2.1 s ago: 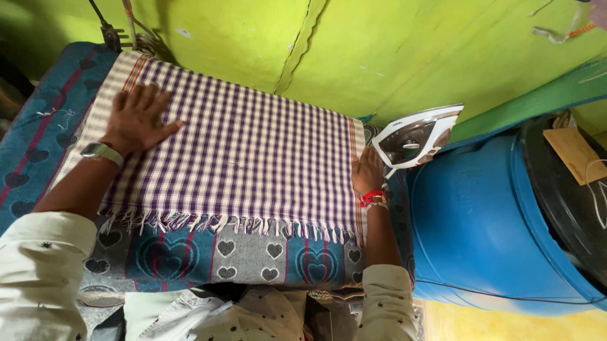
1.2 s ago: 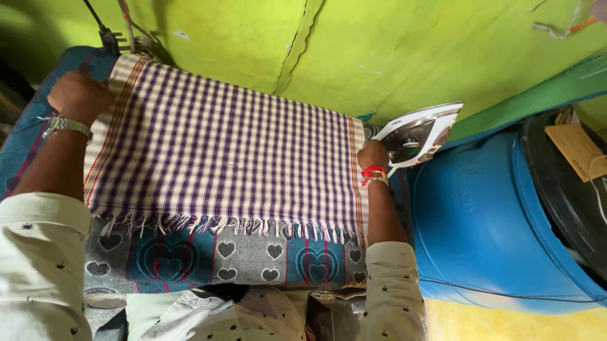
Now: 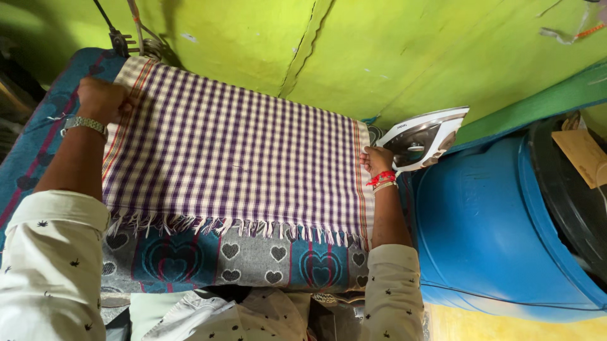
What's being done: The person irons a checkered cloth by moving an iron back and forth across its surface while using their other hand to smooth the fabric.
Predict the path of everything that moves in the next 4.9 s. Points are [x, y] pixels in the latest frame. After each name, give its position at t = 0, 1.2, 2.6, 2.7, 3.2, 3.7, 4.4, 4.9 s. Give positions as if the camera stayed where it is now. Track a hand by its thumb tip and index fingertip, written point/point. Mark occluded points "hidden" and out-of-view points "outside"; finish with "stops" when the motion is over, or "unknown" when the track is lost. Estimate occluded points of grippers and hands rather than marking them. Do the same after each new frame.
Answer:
left hand: [127, 94]/[129, 98] [123, 88]/[123, 92] [87, 138]/[75, 130] [86, 143]/[70, 134] [75, 177]/[60, 166] [69, 193]/[57, 182] [65, 202]/[67, 183] [185, 169]/[170, 141]
right hand: [365, 146]/[364, 148] [373, 145]/[371, 148] [385, 184]/[384, 184] [386, 188]/[385, 187] [387, 215]/[395, 208] [384, 226]/[393, 216] [383, 231]/[390, 218] [329, 186]/[335, 177]

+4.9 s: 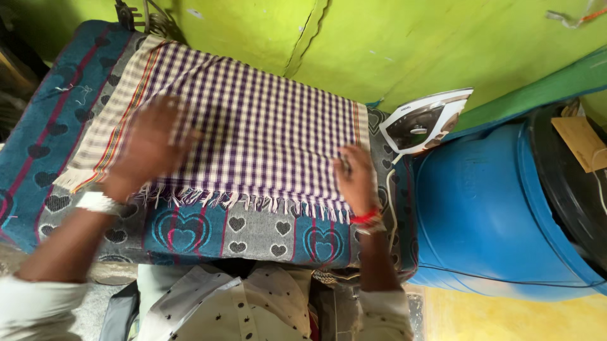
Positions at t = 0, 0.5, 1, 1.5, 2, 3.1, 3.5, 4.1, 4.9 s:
left hand: [196, 132]/[182, 104] [139, 133]/[116, 113] [129, 51]/[118, 53] [143, 42]/[128, 41] [128, 33]/[126, 30] [210, 65]/[202, 52] [176, 66]/[155, 50] [178, 86]/[151, 54] [187, 126]/[167, 90]
right hand: [333, 158]/[339, 150] [353, 183]/[370, 166] [363, 110]/[361, 112] [365, 110]/[364, 114] [367, 113]/[365, 123] [318, 99]/[324, 95] [334, 106]/[355, 97] [349, 125]/[371, 117] [346, 171]/[364, 153]

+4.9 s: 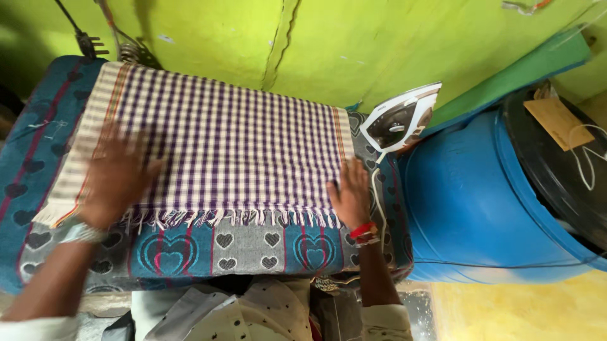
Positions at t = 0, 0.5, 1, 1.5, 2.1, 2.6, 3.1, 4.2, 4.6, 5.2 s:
left hand: [164, 161]/[141, 128] [272, 199]/[262, 166] [244, 213]/[247, 204] [260, 203]/[263, 175] [284, 205]/[269, 203] [320, 218]/[330, 193] [319, 227]/[326, 205] [327, 220]/[326, 201] [336, 206]/[344, 185] [341, 230]/[350, 209]
right hand: [329, 184]/[345, 164] [294, 192]/[306, 168] [287, 206]/[290, 186] [272, 223]/[271, 212] [296, 196]/[306, 172] [343, 198]/[358, 181] [327, 191]/[334, 173] [349, 192]/[362, 177] [368, 193]/[379, 198] [389, 153]/[397, 144]

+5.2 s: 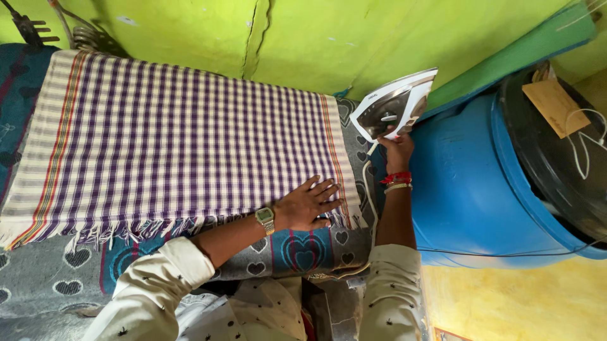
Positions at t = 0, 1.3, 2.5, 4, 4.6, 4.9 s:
white and grey electric iron: [393, 108] [317, 204] [325, 192] [363, 212] [357, 212] [331, 207]
left hand: [330, 224]/[340, 201] [280, 191]/[278, 165] [287, 173]/[283, 147] [325, 198]/[327, 172] [314, 193]/[309, 163] [266, 189]/[258, 160]
right hand: [380, 139]/[388, 129] [335, 201]/[335, 171] [336, 183]/[339, 158] [374, 210]/[382, 191] [376, 214]/[374, 189] [352, 205]/[343, 178]

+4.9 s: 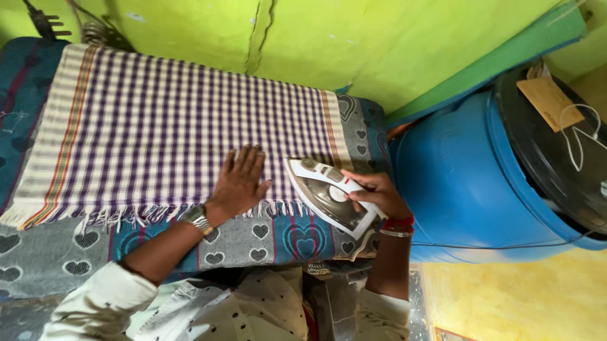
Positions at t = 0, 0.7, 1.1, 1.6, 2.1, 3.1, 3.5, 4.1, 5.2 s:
white and grey electric iron: [333, 195] [257, 170] [230, 189] [205, 197] [171, 199] [103, 178] [101, 201] [62, 212] [39, 202]
left hand: [270, 181]/[262, 152] [195, 186]/[170, 150] [163, 189]/[133, 157] [114, 198]/[77, 161] [46, 198]/[36, 185] [14, 201]/outside [6, 208]/outside [4, 211]/outside outside
right hand: [352, 196]/[344, 170] [267, 164]/[262, 138] [241, 182]/[234, 155] [214, 195]/[205, 165] [181, 191]/[167, 164] [103, 172]/[85, 136] [104, 194]/[83, 161] [59, 211]/[40, 179] [27, 197]/[8, 165]

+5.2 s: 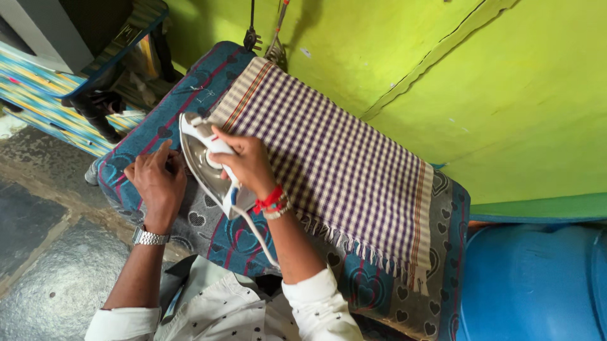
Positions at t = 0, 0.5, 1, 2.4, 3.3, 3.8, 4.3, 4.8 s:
white and grey electric iron: [214, 163] [214, 166] [213, 167] [268, 173] [306, 180] [314, 182] [334, 206] [356, 222]
left hand: [176, 161]/[169, 142] [174, 164]/[170, 143] [174, 166]/[170, 143] [229, 152]/[222, 129] [263, 166]/[258, 139] [254, 164]/[244, 141] [293, 186]/[288, 155] [312, 188]/[306, 159]
right hand: [212, 156]/[212, 130] [212, 161]/[213, 133] [213, 160]/[213, 134] [274, 163]/[275, 138] [312, 171]/[316, 147] [321, 174]/[328, 150] [343, 202]/[351, 178] [365, 220]/[374, 197]

